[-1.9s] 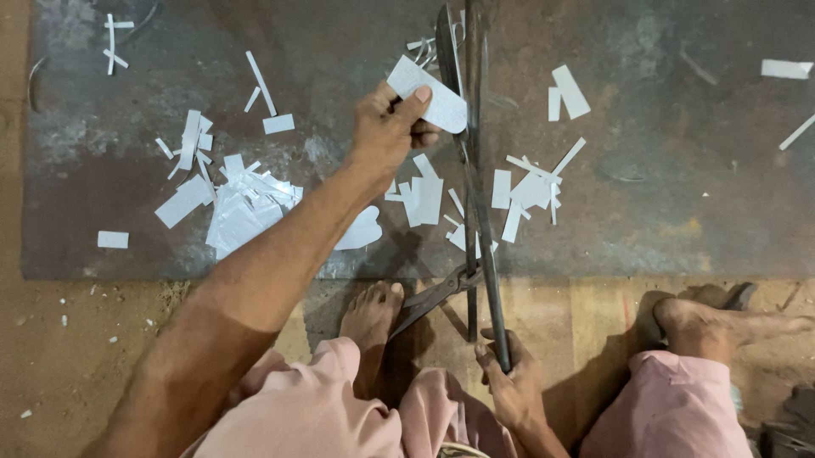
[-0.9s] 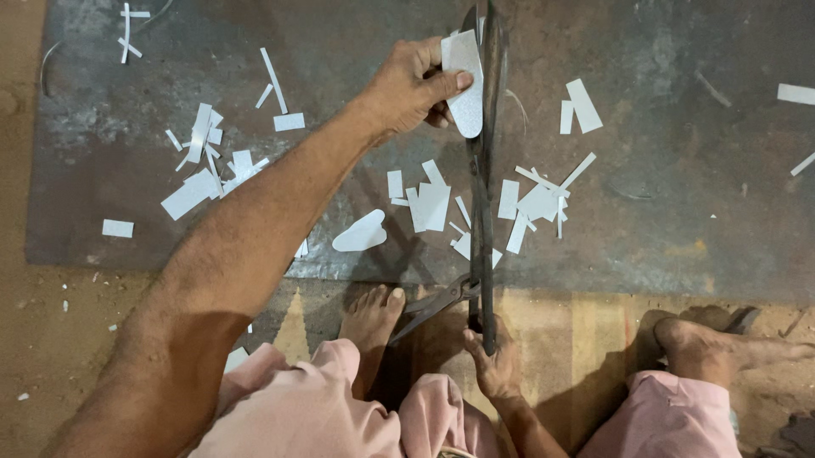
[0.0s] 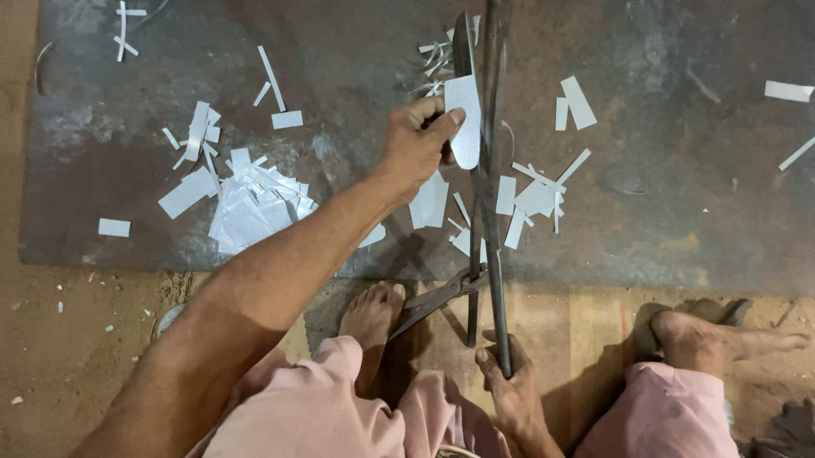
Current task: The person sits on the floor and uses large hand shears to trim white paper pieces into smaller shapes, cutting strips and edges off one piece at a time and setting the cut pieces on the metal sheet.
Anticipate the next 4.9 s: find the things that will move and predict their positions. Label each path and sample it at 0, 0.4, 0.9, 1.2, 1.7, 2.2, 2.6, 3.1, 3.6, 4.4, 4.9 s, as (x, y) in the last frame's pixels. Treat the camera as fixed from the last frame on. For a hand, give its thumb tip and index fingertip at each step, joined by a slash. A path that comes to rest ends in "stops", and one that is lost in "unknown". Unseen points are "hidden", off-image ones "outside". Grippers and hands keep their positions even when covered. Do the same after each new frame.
large iron hand shears: (484, 184) (480, 180) (481, 177) (484, 188) (496, 201) (486, 187) (484, 182) (483, 179) (490, 183) (496, 198) (480, 178)
white paper piece with rounded end: (463, 122) (463, 118) (462, 117) (458, 104) (458, 132) (454, 127) (443, 114) (442, 86) (438, 114) (365, 223) hidden
left hand: (461, 113)/(465, 124) (463, 106)/(461, 117) (462, 106)/(462, 111) (456, 92)/(461, 107) (458, 129)/(458, 142) (456, 125)/(456, 135) (450, 110)/(432, 118) (442, 90)/(434, 71) (440, 118)/(433, 104) (363, 213)/(358, 215) (266, 198)/(226, 182)
right hand: (478, 352)/(484, 339) (473, 344)/(486, 318) (465, 325)/(472, 316) (468, 316)/(476, 304) (481, 344)/(487, 329) (469, 335)/(486, 311) (469, 329)/(479, 305) (462, 325)/(471, 314) (477, 354)/(477, 376) (464, 312)/(466, 337) (468, 302)/(469, 333)

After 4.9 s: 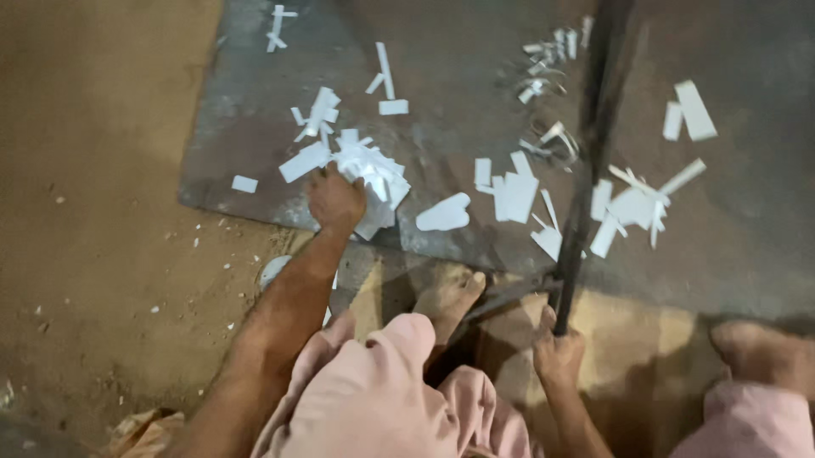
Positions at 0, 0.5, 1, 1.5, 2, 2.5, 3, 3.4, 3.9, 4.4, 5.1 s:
large iron hand shears: (588, 163) (576, 157) (572, 163) (600, 171) (600, 171) (600, 171) (600, 171) (600, 171) (580, 167) stops
white paper piece: hidden hidden (335, 181) (415, 189) (533, 214) (538, 207) (557, 203) (554, 201) (527, 74) (563, 79) (566, 79)
left hand: (368, 182)/(338, 164) (354, 194)/(324, 183) (342, 191)/(321, 169) (414, 178)/(412, 163) (531, 200)/(538, 183) (542, 195)/(557, 155) (542, 204)/(556, 170) (535, 206)/(541, 158) (518, 87)/(514, 45) (552, 88)/(549, 56) (555, 90)/(547, 49)
right hand: (545, 309)/(541, 342) (545, 311)/(540, 344) (543, 308)/(538, 337) (568, 282)/(575, 275) (530, 247)/(537, 214) (529, 262)/(545, 232) (553, 245)/(573, 219) (548, 250)/(574, 207) (533, 319)/(549, 312) (559, 363)/(563, 394) (561, 370)/(565, 405)

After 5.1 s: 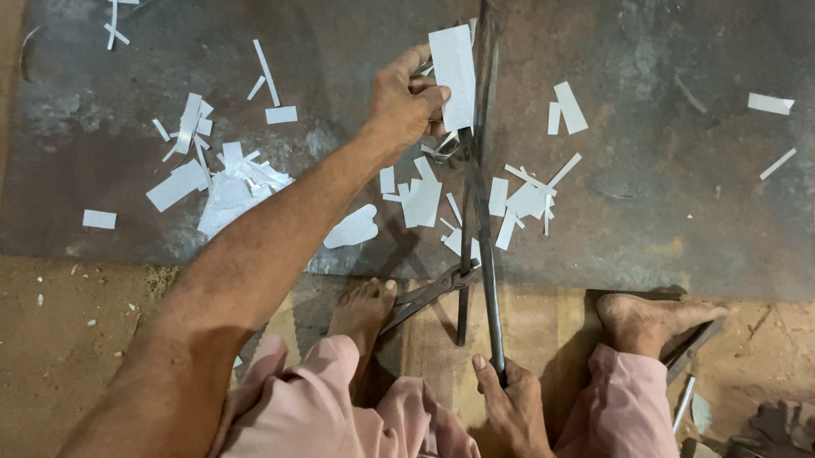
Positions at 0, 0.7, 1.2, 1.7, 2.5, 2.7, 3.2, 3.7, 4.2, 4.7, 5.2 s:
white paper piece: (453, 79) (449, 77) (445, 74) (448, 70) (449, 110) (448, 109) (448, 108) (449, 105) (449, 131) (450, 132) (448, 124)
left hand: (444, 91)/(432, 47) (441, 89)/(434, 49) (440, 89)/(434, 46) (449, 68)/(441, 54) (447, 106)/(453, 103) (448, 104)/(451, 103) (449, 105)/(453, 99) (455, 109)/(447, 110) (454, 137)/(454, 149) (456, 137)/(453, 148) (452, 132)/(446, 136)
right hand: (478, 359)/(485, 390) (459, 335)/(475, 317) (450, 316)/(459, 311) (456, 312)/(464, 307) (461, 334)/(471, 320) (459, 331)/(471, 315) (453, 322)/(459, 312) (455, 316)/(461, 310) (461, 336)/(474, 321) (462, 340)/(474, 314) (460, 343)/(473, 313)

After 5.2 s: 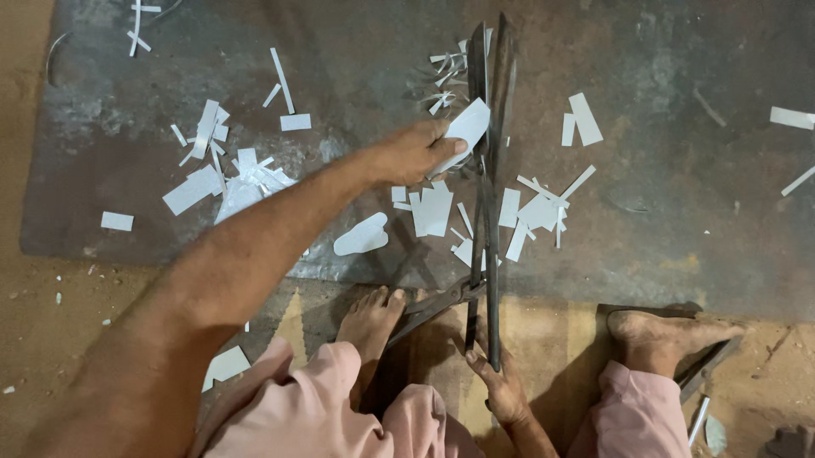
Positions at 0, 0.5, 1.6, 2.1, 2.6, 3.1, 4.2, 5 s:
white paper piece: (461, 135) (453, 122) (450, 75) (449, 109) (457, 91) (466, 89) (467, 123) (466, 122)
left hand: (465, 143)/(459, 146) (454, 132)/(445, 127) (452, 74)/(457, 79) (449, 107)/(452, 111) (463, 91)/(465, 96) (469, 88)/(472, 87) (465, 112)/(468, 122) (470, 107)/(472, 111)
right hand: (468, 354)/(482, 322) (468, 347)/(480, 321) (467, 334)/(482, 318) (476, 358)/(476, 354) (469, 352)/(483, 328) (463, 347)/(470, 324) (478, 367)/(484, 357) (462, 342)/(471, 321)

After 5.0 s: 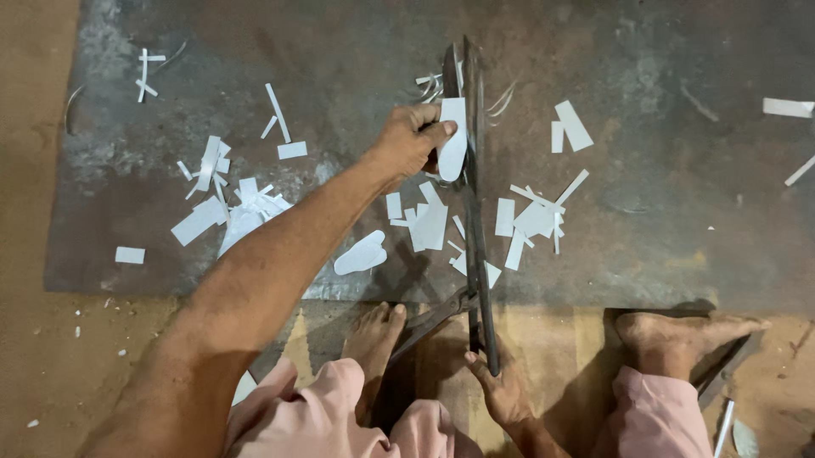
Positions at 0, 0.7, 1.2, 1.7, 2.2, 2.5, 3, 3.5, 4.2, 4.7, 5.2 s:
white paper piece: (452, 139) (452, 135) (456, 147) (455, 153) (452, 147) (445, 141) (442, 119) (433, 118) (436, 118) (438, 110) (442, 118)
left hand: (454, 124)/(458, 128) (457, 128)/(459, 135) (463, 155)/(458, 156) (463, 157)/(460, 167) (456, 154)/(449, 154) (448, 148)/(439, 142) (440, 128)/(420, 116) (436, 118)/(441, 120) (438, 116)/(442, 120) (442, 112)/(445, 115) (447, 119)/(451, 123)
right hand: (467, 355)/(477, 333) (470, 345)/(477, 330) (480, 367)/(487, 351) (474, 362)/(492, 335) (475, 365)/(485, 333) (473, 364)/(484, 332) (472, 359)/(482, 334) (479, 358)/(486, 347) (478, 365)/(483, 372) (479, 360)/(486, 374) (480, 357)/(478, 375)

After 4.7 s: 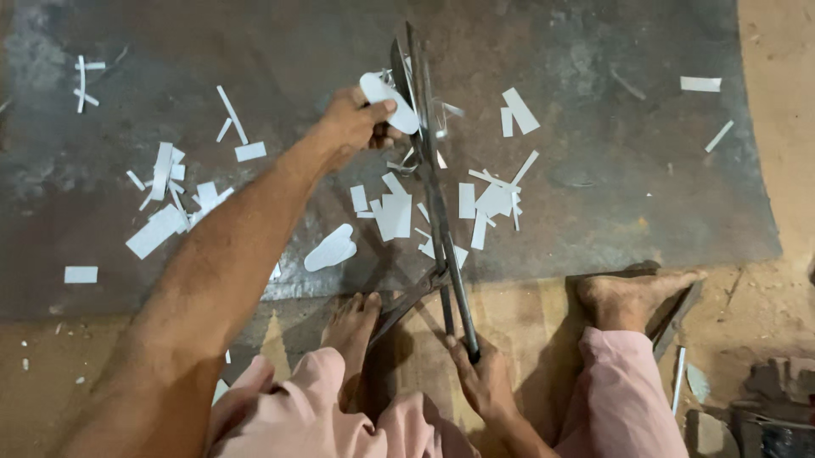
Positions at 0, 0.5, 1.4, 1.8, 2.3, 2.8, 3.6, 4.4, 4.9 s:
white rectangular paper piece: hidden hidden hidden hidden (258, 235) (402, 259) (406, 299) (423, 230) (377, 117)
left hand: (393, 104)/(397, 108) (399, 110)/(403, 114) (261, 234)/(262, 207) (221, 263)/(219, 233) (256, 241)/(256, 231) (396, 256)/(405, 251) (398, 292)/(415, 287) (412, 227)/(411, 198) (370, 119)/(375, 112)
right hand: (453, 340)/(461, 354) (454, 339)/(454, 357) (445, 316)/(447, 342) (444, 315)/(448, 345) (444, 315)/(461, 306) (393, 319)/(428, 245) (381, 355)/(407, 264) (424, 276)/(450, 216) (436, 282)/(457, 266)

